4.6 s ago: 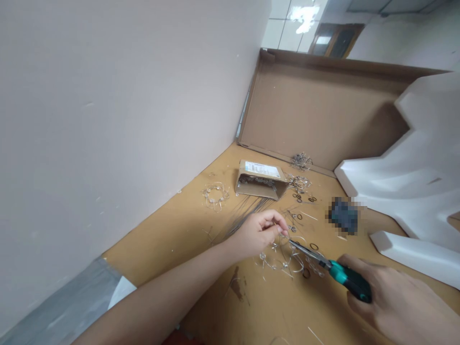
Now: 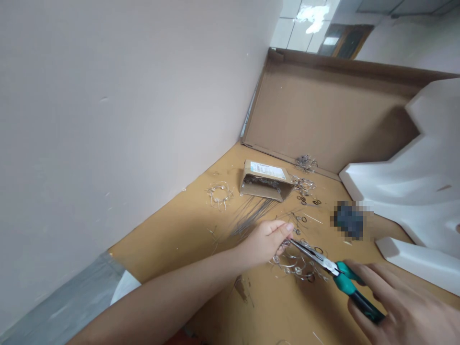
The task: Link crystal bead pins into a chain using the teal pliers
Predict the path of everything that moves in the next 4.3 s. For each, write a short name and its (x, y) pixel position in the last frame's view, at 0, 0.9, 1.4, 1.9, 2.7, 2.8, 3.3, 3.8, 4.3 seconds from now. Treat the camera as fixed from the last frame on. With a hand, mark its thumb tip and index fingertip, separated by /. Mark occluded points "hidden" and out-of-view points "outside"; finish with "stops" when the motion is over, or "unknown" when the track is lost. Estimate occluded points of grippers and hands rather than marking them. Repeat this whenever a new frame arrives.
teal-handled pliers: hidden hidden hidden (355, 281) (375, 280) stops
crystal bead and wire chain: (293, 261) (293, 261) (290, 248) (289, 257) (288, 268) (297, 266) (297, 267) (297, 267) (307, 270)
left hand: (294, 224)/(289, 240) (293, 223)/(288, 240) (287, 222)/(284, 238) (288, 220)/(284, 234) (290, 229)/(287, 243) (293, 237)/(288, 243) (285, 246)/(284, 243) (295, 256)/(296, 250) (290, 240)/(292, 237)

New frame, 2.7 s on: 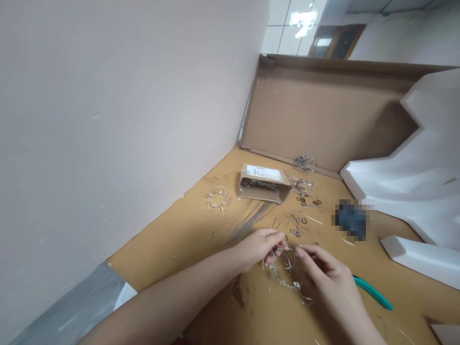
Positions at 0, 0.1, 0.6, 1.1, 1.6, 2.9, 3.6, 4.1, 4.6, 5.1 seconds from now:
crystal bead and wire chain: (287, 272) (297, 269) (298, 270) (298, 270) (308, 273) (307, 265) (299, 264) (299, 273) (302, 266) (300, 250)
left hand: (288, 231)/(286, 246) (291, 239)/(287, 246) (284, 249)/(283, 246) (294, 259)/(295, 253) (288, 243)/(290, 240) (291, 235)/(286, 243) (286, 241)/(284, 244) (290, 275)/(280, 276) (290, 246)/(287, 251) (289, 237)/(287, 241)
right hand: (299, 252)/(298, 250) (303, 248)/(301, 251) (307, 253)/(303, 257) (299, 263)/(302, 257) (304, 257)/(302, 260) (318, 249)/(315, 251) (314, 250)/(311, 253) (306, 254)/(305, 256) (315, 250)/(310, 251) (326, 247)/(319, 241)

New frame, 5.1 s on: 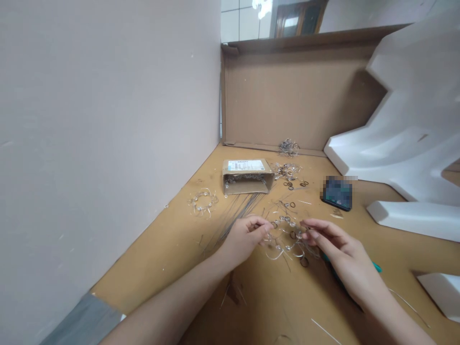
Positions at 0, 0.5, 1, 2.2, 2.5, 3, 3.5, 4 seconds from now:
crystal bead and wire chain: (286, 238) (284, 228) (288, 234) (293, 239) (294, 245) stops
left hand: (273, 227)/(273, 231) (267, 216)/(268, 221) (272, 220)/(272, 224) (277, 227)/(277, 230) (277, 230)/(279, 233) (279, 235)/(282, 236) (280, 235)/(283, 235) (284, 240)/(285, 236)
right hand: (309, 230)/(304, 224) (308, 234)/(306, 218) (294, 250)/(296, 213) (308, 254)/(301, 216) (294, 268)/(300, 213) (289, 264)/(288, 221) (290, 260)/(288, 223) (294, 249)/(296, 235)

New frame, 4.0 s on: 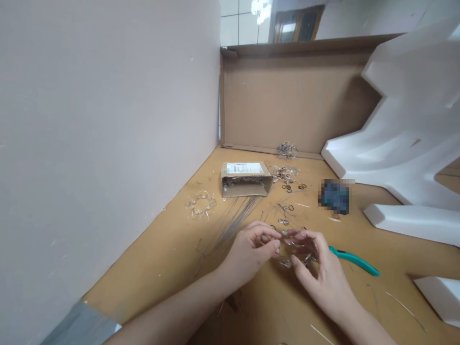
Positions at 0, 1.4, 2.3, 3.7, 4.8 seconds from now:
crystal bead and wire chain: (295, 249) (293, 252) (295, 251) (289, 259) (304, 252)
left hand: (283, 244)/(284, 240) (282, 251)/(281, 233) (283, 244)/(280, 230) (296, 274)/(292, 249) (295, 266)/(285, 236)
right hand: (293, 253)/(295, 239) (301, 254)/(303, 246) (304, 252)/(304, 243) (287, 267)/(285, 241) (304, 233)/(293, 237)

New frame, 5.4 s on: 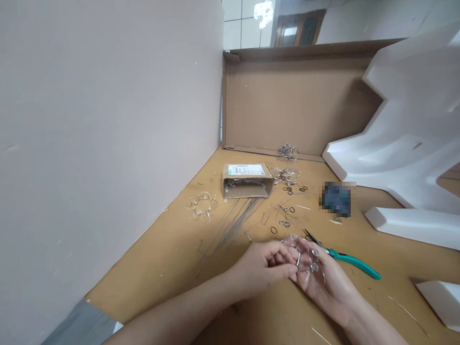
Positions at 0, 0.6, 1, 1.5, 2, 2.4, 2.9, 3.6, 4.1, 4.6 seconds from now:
left hand: (299, 269)/(297, 266) (285, 240)/(279, 247) (282, 236)/(277, 241) (282, 234)/(277, 241) (282, 234)/(277, 242) (281, 233)/(277, 241) (282, 235)/(277, 241) (282, 236)/(277, 242) (282, 237)/(277, 243) (280, 243)/(279, 244)
right hand: (297, 239)/(292, 240) (296, 238)/(290, 245) (299, 237)/(291, 240) (300, 237)/(290, 242) (298, 238)/(288, 238) (299, 238)/(290, 233) (300, 236)/(292, 235) (299, 236)/(291, 235) (301, 235)/(291, 230) (303, 238)/(298, 233)

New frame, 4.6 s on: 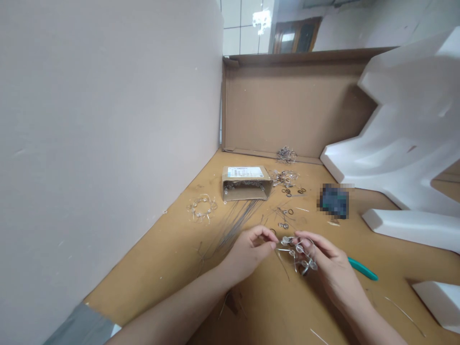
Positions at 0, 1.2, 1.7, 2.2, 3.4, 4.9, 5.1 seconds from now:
crystal bead and wire chain: (298, 254) (279, 248) (276, 244) (275, 243) (278, 249) (282, 253) (282, 253)
left hand: (278, 245)/(277, 245) (287, 261)/(278, 232) (283, 254)/(274, 228) (291, 258)/(280, 233) (281, 261)/(279, 233) (281, 264)/(280, 236) (283, 265)/(280, 233)
right hand: (301, 240)/(296, 235) (297, 266)/(310, 236) (300, 271)/(307, 238) (298, 271)/(296, 238) (296, 262)/(295, 242) (300, 254)/(298, 255) (300, 255)/(298, 255)

